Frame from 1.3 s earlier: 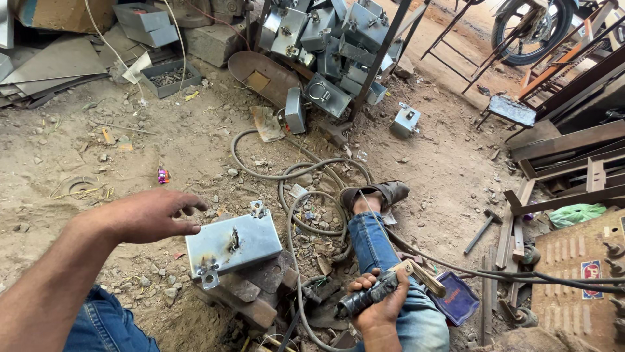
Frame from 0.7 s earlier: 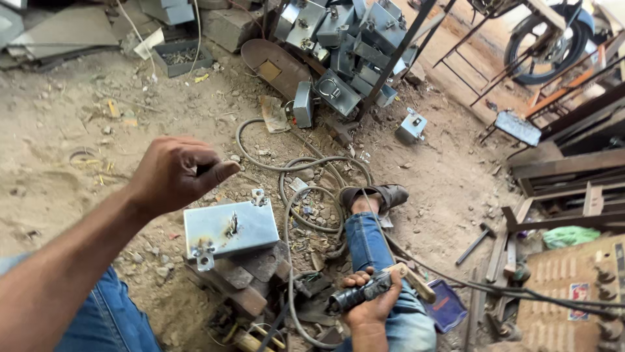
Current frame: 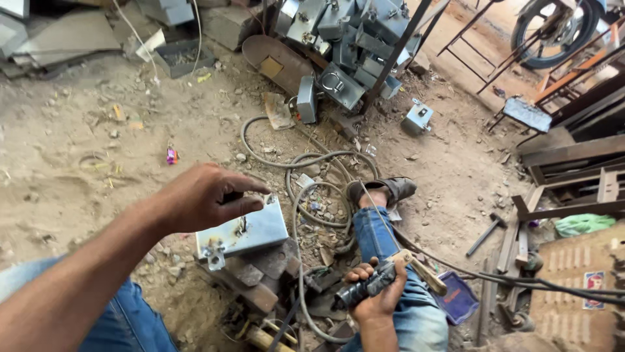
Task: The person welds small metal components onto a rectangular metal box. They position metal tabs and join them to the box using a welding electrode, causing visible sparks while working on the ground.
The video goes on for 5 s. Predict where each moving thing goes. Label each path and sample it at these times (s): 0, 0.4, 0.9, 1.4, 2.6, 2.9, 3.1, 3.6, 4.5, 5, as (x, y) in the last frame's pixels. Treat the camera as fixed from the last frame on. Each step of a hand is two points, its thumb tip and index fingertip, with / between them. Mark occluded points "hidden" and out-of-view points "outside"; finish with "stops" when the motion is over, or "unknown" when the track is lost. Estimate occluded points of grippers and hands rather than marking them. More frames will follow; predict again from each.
left hand: (257, 207)/(264, 194) (254, 202)/(222, 208) (255, 201)/(229, 208) (255, 196)/(226, 206) (229, 164)/(202, 182) (249, 189)/(243, 132) (256, 179)/(239, 126) (230, 222)/(237, 193) (293, 210)/(303, 178) (253, 232)/(261, 204)

